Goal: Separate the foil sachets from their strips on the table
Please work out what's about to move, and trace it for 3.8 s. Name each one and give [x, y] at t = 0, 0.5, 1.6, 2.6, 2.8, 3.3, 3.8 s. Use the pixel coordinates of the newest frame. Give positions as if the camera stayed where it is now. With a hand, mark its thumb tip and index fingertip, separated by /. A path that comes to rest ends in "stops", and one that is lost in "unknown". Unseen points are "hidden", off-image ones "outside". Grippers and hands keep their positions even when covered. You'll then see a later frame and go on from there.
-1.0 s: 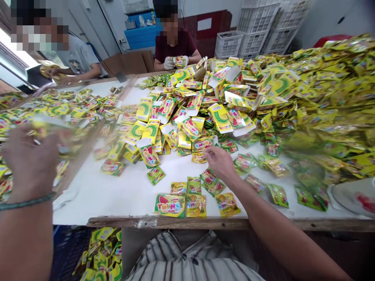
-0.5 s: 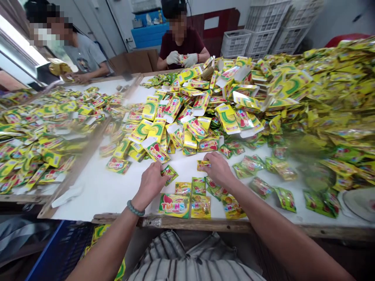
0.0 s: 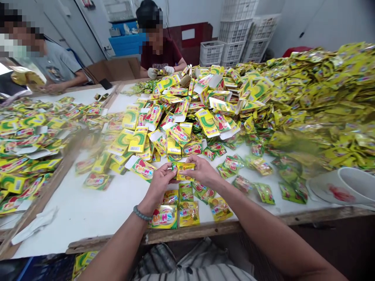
yellow candy box: [163, 216] [163, 216] [157, 159] [172, 178] [173, 181] [174, 176] [175, 180]
green foil sachet: [173, 169] [174, 176] [185, 167] [192, 164] [193, 159] [191, 164] [189, 167]
yellow foil sachet: [186, 170] [181, 170] [192, 164] [197, 160] [199, 159] [197, 162] [193, 164]
left hand: [180, 168]/[177, 167] [180, 170]/[174, 171] [160, 162]/[145, 147] [169, 183]/[175, 169] [173, 185]/[169, 174] [176, 171]/[178, 167] [180, 174]/[181, 170]
right hand: [181, 170]/[186, 166] [178, 175]/[183, 162] [188, 166]/[190, 158] [194, 161]/[195, 155] [195, 159]/[196, 155] [192, 161]/[192, 157] [189, 169]/[187, 164]

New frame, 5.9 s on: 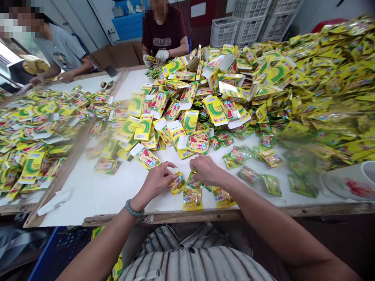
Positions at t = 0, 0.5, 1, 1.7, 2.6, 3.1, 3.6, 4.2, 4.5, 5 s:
yellow candy box: [145, 157] [145, 157] [145, 157] [157, 165] [176, 166] [161, 180] hidden hidden hidden hidden
yellow foil sachet: [177, 183] [182, 172] [181, 174] [185, 157] hidden hidden hidden hidden hidden hidden
green foil sachet: [194, 178] [188, 160] [186, 163] [193, 152] hidden hidden hidden hidden hidden hidden
yellow foil sachet: [192, 198] [192, 198] [192, 198] [192, 198] [192, 198] [192, 198] [192, 198] [185, 172] [183, 170] [187, 169]
green foil sachet: hidden [209, 181] [209, 181] [209, 181] [209, 181] [209, 181] [209, 181] [201, 161] [192, 163] [190, 165]
left hand: [179, 176]/[176, 172] [185, 162]/[182, 162] [187, 169]/[182, 160] [162, 164]/[155, 157] [180, 158]/[179, 159] [180, 171]/[179, 169] [148, 146]/[147, 150] [188, 167]/[182, 165] [186, 163]/[182, 161] [193, 168]/[187, 161]
right hand: [191, 181]/[194, 173] [188, 162]/[193, 159] [182, 169]/[183, 164] [189, 153]/[188, 150] [186, 156]/[184, 153] [181, 169]/[177, 152] [204, 149]/[208, 154] [201, 162]/[201, 161] [189, 165]/[193, 162] [190, 165]/[191, 161]

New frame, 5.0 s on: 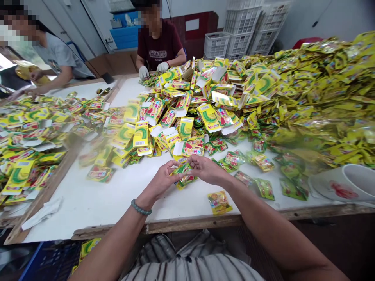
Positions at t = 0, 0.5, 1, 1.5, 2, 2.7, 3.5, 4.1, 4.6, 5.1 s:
yellow candy box: [190, 149] [190, 149] [177, 164] [182, 172] [179, 176] [179, 173] [181, 177] [122, 190] hidden hidden
green foil sachet: [186, 171] [205, 148] [194, 154] [194, 156] [191, 157] hidden hidden hidden hidden hidden
green foil sachet: hidden hidden hidden hidden hidden hidden [210, 168] [210, 168] [180, 165] [179, 167]
yellow foil sachet: hidden hidden hidden hidden hidden hidden hidden hidden [187, 177] [196, 161]
left hand: [189, 174]/[183, 167] [190, 161]/[183, 163] [182, 163]/[178, 161] [185, 168]/[185, 164] [184, 167]/[184, 163] [183, 163]/[185, 160] [188, 171]/[184, 165] [113, 174]/[107, 171] [159, 165]/[157, 166] [180, 162]/[176, 161]
right hand: [186, 171]/[187, 167] [197, 152]/[198, 149] [189, 159]/[187, 152] [192, 156]/[195, 156] [187, 160]/[194, 159] [187, 159]/[185, 159] [225, 148]/[224, 141] [224, 160]/[224, 159] [172, 163]/[181, 167] [189, 161]/[189, 152]

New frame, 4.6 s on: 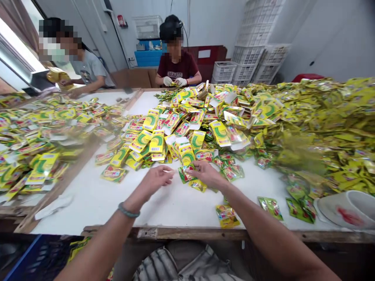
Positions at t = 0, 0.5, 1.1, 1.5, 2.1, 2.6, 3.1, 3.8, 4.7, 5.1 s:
yellow candy box: [186, 152] [186, 152] [186, 152] [186, 152] [186, 152] [178, 154] [187, 177] [189, 183] [188, 182] [187, 180]
green foil sachet: [186, 174] [185, 177] [189, 180] [183, 174] [182, 177] [183, 176] [187, 161] [194, 172] hidden hidden
yellow foil sachet: [198, 185] [206, 170] [197, 172] [195, 169] [193, 171] [192, 169] [204, 157] [201, 165] [195, 167] hidden
left hand: [175, 170]/[170, 171] [192, 170]/[187, 169] [194, 168]/[193, 169] [193, 170]/[185, 167] [196, 170]/[190, 168] [186, 159]/[181, 156] [193, 175]/[189, 170] [198, 184]/[195, 176] [198, 182]/[196, 176] [198, 180]/[194, 176]
right hand: [185, 170]/[192, 175] [200, 170]/[200, 162] [195, 166]/[198, 163] [192, 171]/[196, 166] [191, 174]/[192, 166] [187, 175]/[185, 167] [199, 158]/[200, 155] [199, 169]/[198, 168] [194, 168]/[200, 168] [195, 170]/[191, 167]

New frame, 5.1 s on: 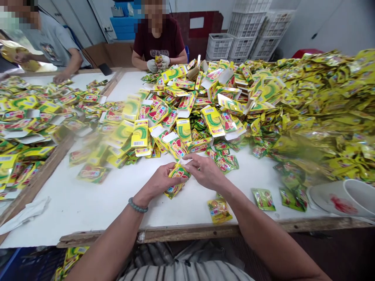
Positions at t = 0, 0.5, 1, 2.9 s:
yellow candy box: [177, 179] [183, 176] [183, 174] [169, 168]
white plastic mug with red print: [343, 198] [343, 198] [343, 198] [353, 202]
bunch of yellow foil sachets: hidden hidden [299, 126] [224, 178]
left hand: [189, 178]/[185, 173] [192, 172]/[185, 169] [191, 170]/[184, 164] [175, 163]/[175, 156]
right hand: [185, 167]/[181, 162] [228, 124]/[229, 122] [299, 121]/[304, 131] outside

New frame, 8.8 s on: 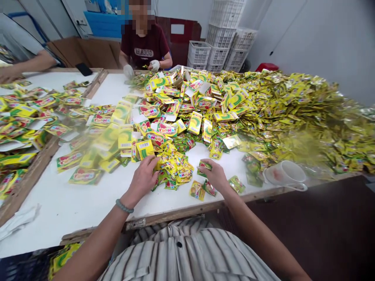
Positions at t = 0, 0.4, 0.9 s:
green foil sachet: [204, 169] [197, 171] [190, 170]
left hand: [156, 170]/[160, 158] [158, 181]/[152, 183] [155, 183]/[150, 185]
right hand: [198, 166]/[199, 162] [190, 169]/[192, 166] [186, 168]/[186, 167]

